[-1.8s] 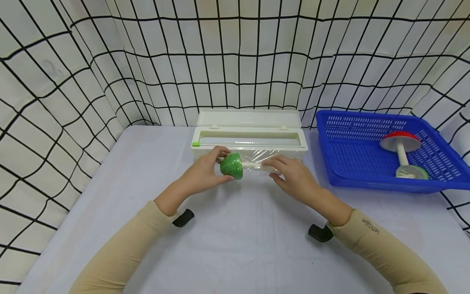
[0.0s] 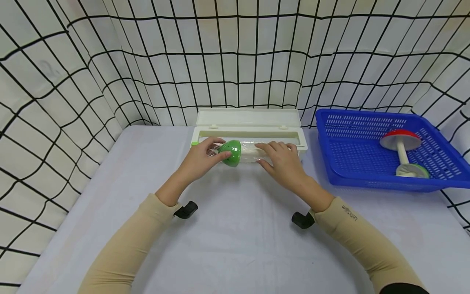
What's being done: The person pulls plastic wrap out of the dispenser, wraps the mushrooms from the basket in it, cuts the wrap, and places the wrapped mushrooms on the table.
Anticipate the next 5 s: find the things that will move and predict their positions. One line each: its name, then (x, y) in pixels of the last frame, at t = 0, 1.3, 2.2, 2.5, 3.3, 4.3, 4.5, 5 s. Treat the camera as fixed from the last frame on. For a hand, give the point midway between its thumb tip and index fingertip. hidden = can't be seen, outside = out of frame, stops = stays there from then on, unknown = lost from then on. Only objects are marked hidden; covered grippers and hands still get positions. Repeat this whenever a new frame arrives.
left hand: (220, 148) (225, 159) (227, 162) (226, 162) (227, 163) (221, 163) stops

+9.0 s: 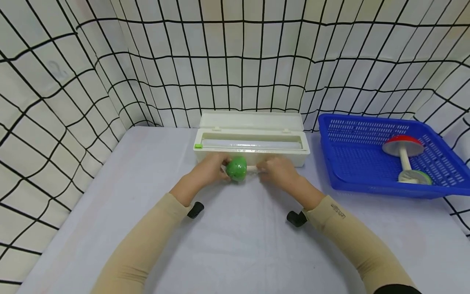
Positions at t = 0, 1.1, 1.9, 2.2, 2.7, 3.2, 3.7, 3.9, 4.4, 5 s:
lime green cutter slider: (198, 146) (198, 146) (198, 146) (198, 146) (198, 146) (199, 147) (204, 147) (208, 146) (220, 147) (237, 147)
left hand: (222, 173) (219, 166) (184, 138) (192, 140) (194, 143) stops
right hand: (249, 173) (252, 173) (235, 150) (215, 145) (191, 146) (193, 147) (197, 147) (200, 147) (213, 147) (228, 148)

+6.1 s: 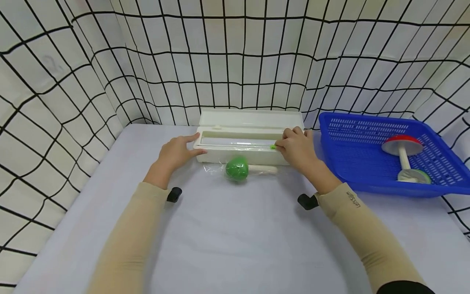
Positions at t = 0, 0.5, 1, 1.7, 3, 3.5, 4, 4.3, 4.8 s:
lime green cutter slider: (274, 147) (282, 147) (299, 147) (299, 148) (303, 146) hidden hidden hidden (306, 148)
left hand: (194, 142) (194, 143) (195, 142) (195, 142) (195, 142) (194, 142) (199, 151) (202, 154) (203, 161)
right hand: (264, 147) (275, 148) (291, 147) (289, 146) (293, 147) (273, 150) (279, 152) (278, 157) (270, 167)

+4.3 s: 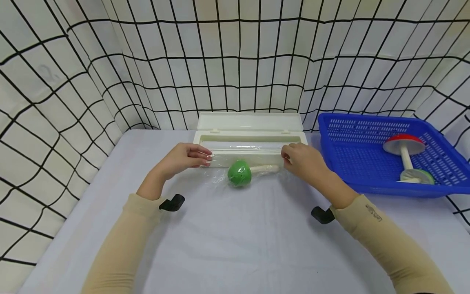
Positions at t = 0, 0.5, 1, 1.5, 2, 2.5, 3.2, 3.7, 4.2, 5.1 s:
left hand: (200, 158) (201, 165) (215, 161) (218, 168) (214, 165) (210, 161) (207, 162) (207, 171) (217, 177) (217, 182)
right hand: (277, 159) (269, 170) (266, 174) (259, 170) (253, 170) (250, 169) (250, 175) (249, 179) (248, 178) (258, 177)

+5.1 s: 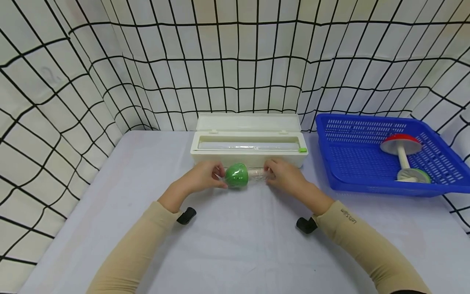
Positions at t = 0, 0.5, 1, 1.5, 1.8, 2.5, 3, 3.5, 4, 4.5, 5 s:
green-capped toy mushroom: (246, 175) (246, 174) (246, 174) (247, 172) (247, 169) (242, 166) stops
left hand: (216, 182) (219, 178) (219, 175) (220, 173) (220, 169) (217, 165) (216, 163) (216, 163) (214, 164) stops
right hand: (257, 177) (258, 175) (258, 175) (258, 173) (257, 174) (252, 175) (251, 175) (249, 173) (251, 175) (250, 169) (249, 176)

